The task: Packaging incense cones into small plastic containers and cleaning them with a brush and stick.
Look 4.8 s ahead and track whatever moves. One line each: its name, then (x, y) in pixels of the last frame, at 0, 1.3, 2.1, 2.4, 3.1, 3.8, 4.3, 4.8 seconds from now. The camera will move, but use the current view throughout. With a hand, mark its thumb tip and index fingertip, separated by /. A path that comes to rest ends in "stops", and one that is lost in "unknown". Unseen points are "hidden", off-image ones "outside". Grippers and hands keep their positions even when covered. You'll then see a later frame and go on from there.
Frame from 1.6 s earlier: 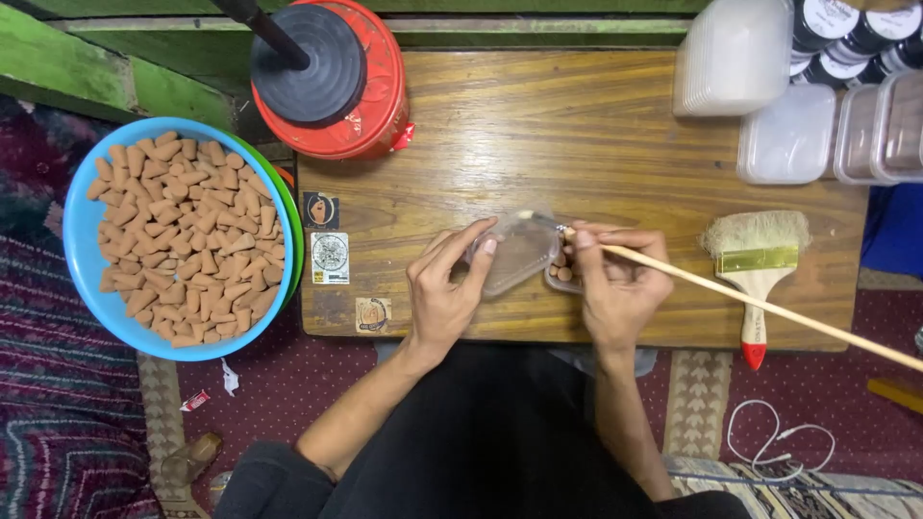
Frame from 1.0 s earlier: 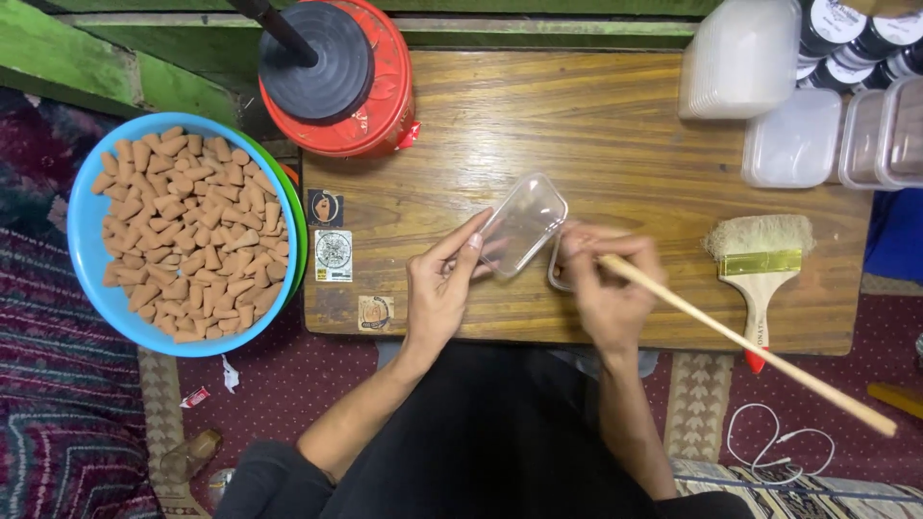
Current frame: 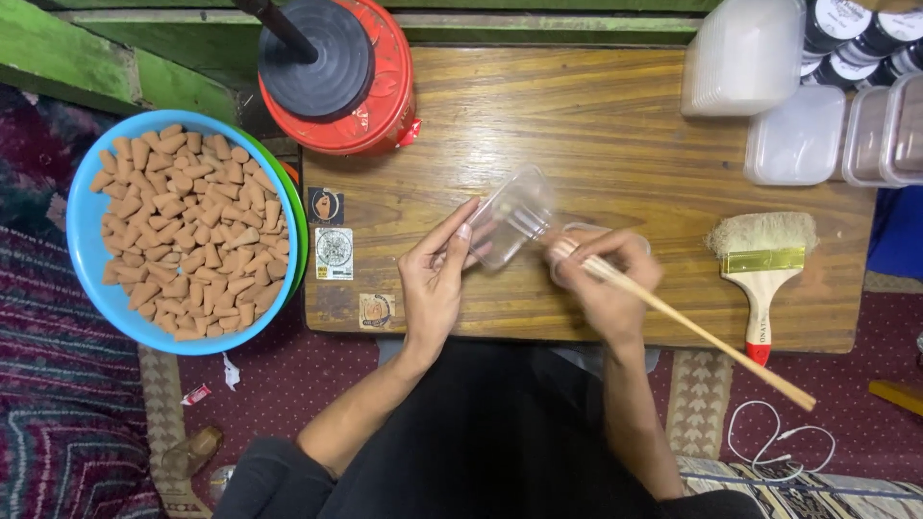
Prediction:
clear plastic lid: (511, 219) (492, 214) (507, 215) (516, 215) (523, 216) (519, 215) (509, 214) (504, 208)
long thin wooden paintbrush: (656, 303) (662, 314) (678, 341) (681, 335) (669, 327) (665, 314) (661, 299) (678, 306)
left hand: (469, 228)/(478, 193) (450, 225)/(457, 189) (457, 222)/(468, 192) (460, 222)/(470, 191) (469, 226)/(480, 193) (470, 230)/(477, 193) (463, 226)/(469, 190) (457, 221)/(462, 184)
right hand: (553, 251)/(576, 256) (564, 239)/(583, 251) (533, 283)/(557, 288) (539, 290)/(566, 296) (532, 277)/(561, 281) (526, 256)/(552, 259) (549, 243)/(575, 251) (579, 230)/(605, 249)

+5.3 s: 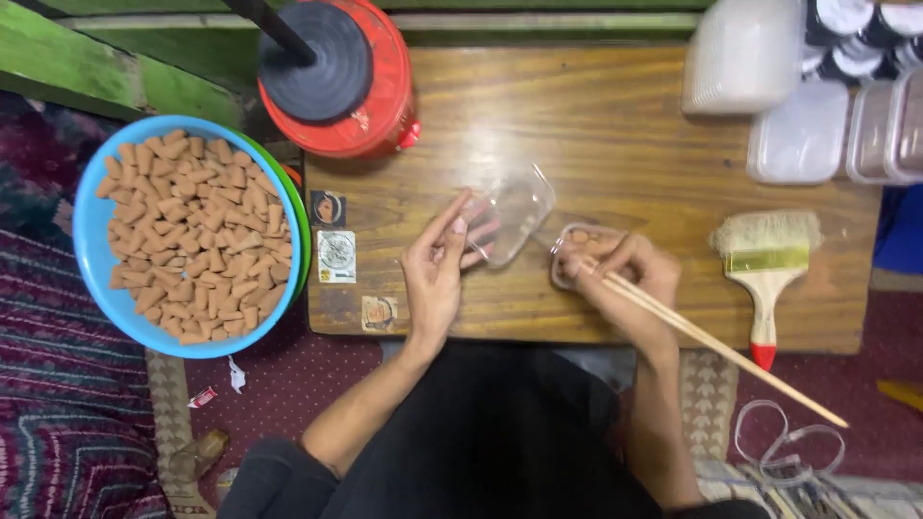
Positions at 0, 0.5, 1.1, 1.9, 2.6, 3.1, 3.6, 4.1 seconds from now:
clear plastic lid: (512, 213) (507, 190) (525, 216) (522, 216) (531, 217) (539, 217) (546, 219) (541, 229)
long thin wooden paintbrush: (682, 326) (738, 311) (686, 280) (687, 301) (706, 327) (702, 350) (713, 324) (713, 291)
left hand: (463, 225)/(468, 187) (455, 221)/(461, 185) (480, 238)/(492, 206) (472, 235)/(482, 204) (475, 230)/(488, 199) (480, 228)/(493, 200) (492, 232)/(506, 204) (494, 239)/(508, 210)
right hand: (559, 260)/(589, 270) (629, 229)/(663, 246) (576, 217)/(592, 226) (543, 254)/(562, 255) (572, 266)/(596, 271) (545, 296)/(571, 304) (564, 271)/(584, 274) (614, 219)/(627, 237)

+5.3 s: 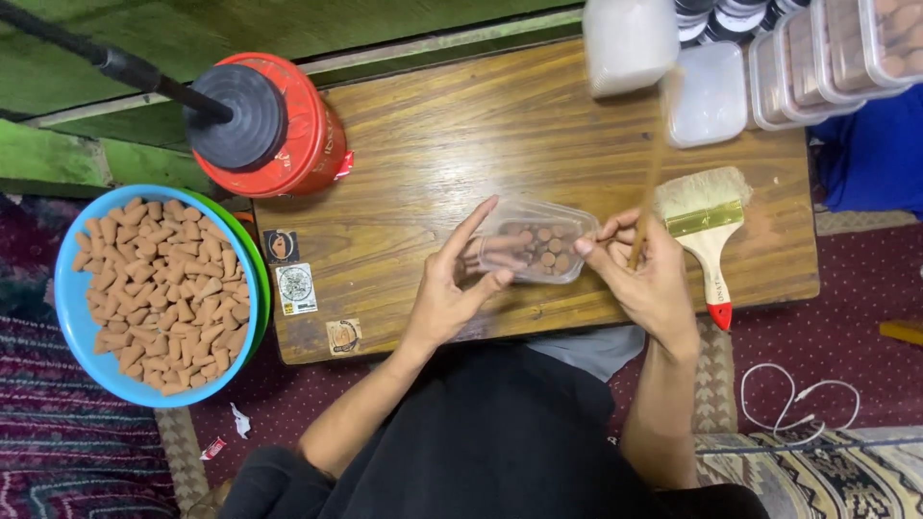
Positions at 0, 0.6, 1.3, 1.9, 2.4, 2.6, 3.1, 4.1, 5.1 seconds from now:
clear plastic lid: (535, 239) (535, 229) (534, 215) (525, 228) (512, 251) (513, 259) (487, 256) (491, 257) (540, 241)
long thin wooden paintbrush: (652, 180) (761, 237) (745, 272) (739, 262) (717, 267) (711, 258) (716, 267) (605, 193) (560, 215)
left hand: (514, 272)/(491, 197) (513, 241)/(508, 211) (509, 228)/(505, 197) (502, 241)/(498, 202) (500, 253)/(504, 214) (495, 254)/(502, 208) (490, 244)/(493, 222) (473, 232)/(475, 204) (500, 244)/(512, 228)
right hand: (577, 243)/(600, 234) (739, 224)/(694, 227) (635, 238)/(650, 243) (657, 225)/(658, 222) (610, 224)/(606, 217) (609, 222)/(600, 219) (607, 230)/(600, 228) (612, 219)/(620, 223) (534, 263)/(565, 208)

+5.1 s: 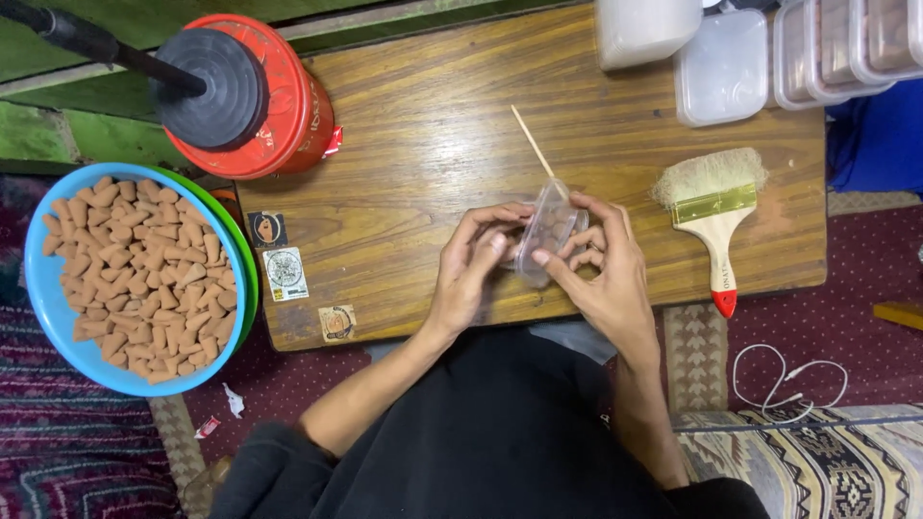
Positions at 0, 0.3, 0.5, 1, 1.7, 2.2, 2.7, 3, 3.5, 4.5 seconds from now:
clear plastic lid: (545, 231) (546, 237) (537, 236) (542, 230) (536, 228) (534, 224) (547, 228) (529, 228) (472, 242) (489, 249)
small clear container of incense cones: (547, 242) (547, 242) (547, 242) (547, 242) (547, 242) (547, 242) (548, 234) (527, 249) (475, 255) (492, 252)
left hand: (504, 234)/(516, 216) (517, 253)/(508, 197) (497, 225)/(489, 192) (519, 249)/(510, 194) (535, 262)/(542, 189) (534, 257)/(543, 188) (520, 266)/(523, 208) (529, 286)/(518, 219) (481, 298)/(486, 252) (484, 324)/(488, 253)
right hand: (538, 255)/(573, 196) (566, 227)/(582, 194) (576, 239)/(591, 204) (581, 242)/(593, 205) (532, 255)/(550, 187) (531, 255)/(547, 187) (550, 275)/(564, 199) (537, 238)/(527, 205) (506, 269)/(500, 236) (535, 247)/(511, 219)

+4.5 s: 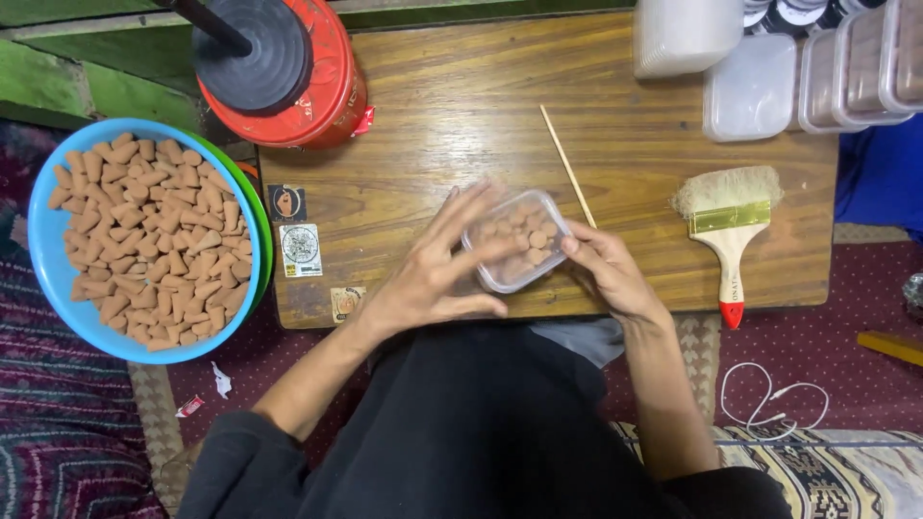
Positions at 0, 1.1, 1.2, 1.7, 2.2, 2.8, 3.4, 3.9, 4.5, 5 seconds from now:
clear plastic lid: (518, 239) (507, 234) (507, 234) (500, 230) (502, 233) (524, 255) (506, 223) stops
left hand: (513, 310)/(525, 240) (479, 274)/(490, 207) (476, 270)/(488, 207) (504, 264)/(489, 195) (508, 263)/(511, 199) (504, 316)/(512, 232) (507, 275)/(511, 236) (497, 294)/(493, 250) (485, 268)/(496, 172) (486, 194)/(499, 174)
right hand: (559, 242)/(536, 214) (527, 274)/(523, 203) (530, 275)/(523, 202) (499, 259)/(518, 195) (504, 258)/(524, 189) (513, 298)/(520, 220) (514, 275)/(518, 246) (510, 296)/(516, 273) (526, 275)/(523, 174) (534, 199)/(529, 182)

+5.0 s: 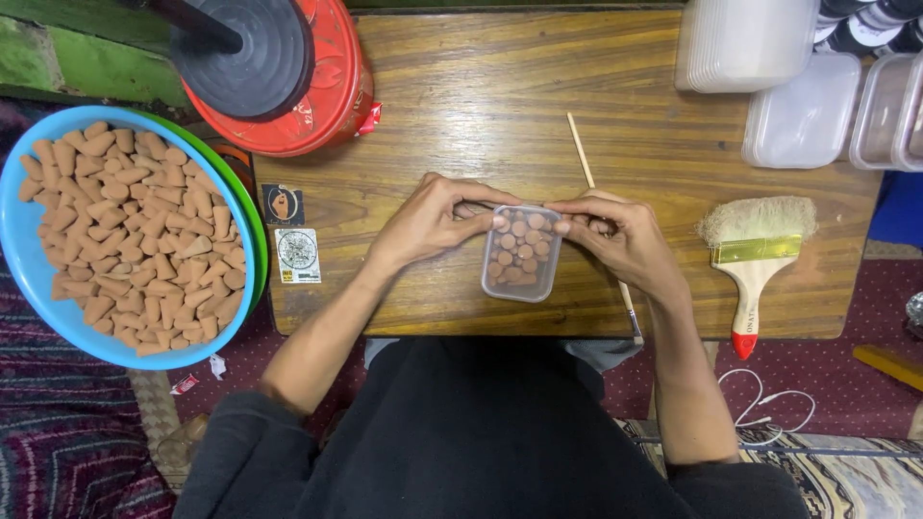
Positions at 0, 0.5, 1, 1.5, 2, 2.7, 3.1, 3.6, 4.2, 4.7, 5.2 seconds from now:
clear plastic lid: (521, 252) (524, 250) (512, 267) (509, 273) (509, 272) (508, 269) (509, 273) (504, 284) (507, 319) (520, 299) (539, 308)
small clear container of incense cones: (521, 254) (524, 253) (512, 268) (509, 274) (509, 274) (509, 271) (509, 274) (504, 287) (505, 334) (518, 319) (539, 311)
left hand: (504, 220)/(519, 198) (529, 201)/(522, 192) (491, 224)/(516, 180) (482, 326)/(495, 217) (480, 313)/(497, 214) (495, 231)/(504, 218) (514, 225)/(505, 223) (481, 238)/(495, 231) (428, 391)/(497, 318) (446, 319)/(513, 304) (483, 311)/(507, 210)
right hand: (554, 227)/(550, 207) (535, 203)/(542, 196) (543, 233)/(535, 214) (521, 330)/(546, 225) (531, 323)/(538, 226) (547, 236)/(547, 223) (527, 227)/(553, 220) (473, 320)/(508, 268) (513, 350)/(517, 272) (596, 344)/(548, 307) (579, 271)/(517, 233)

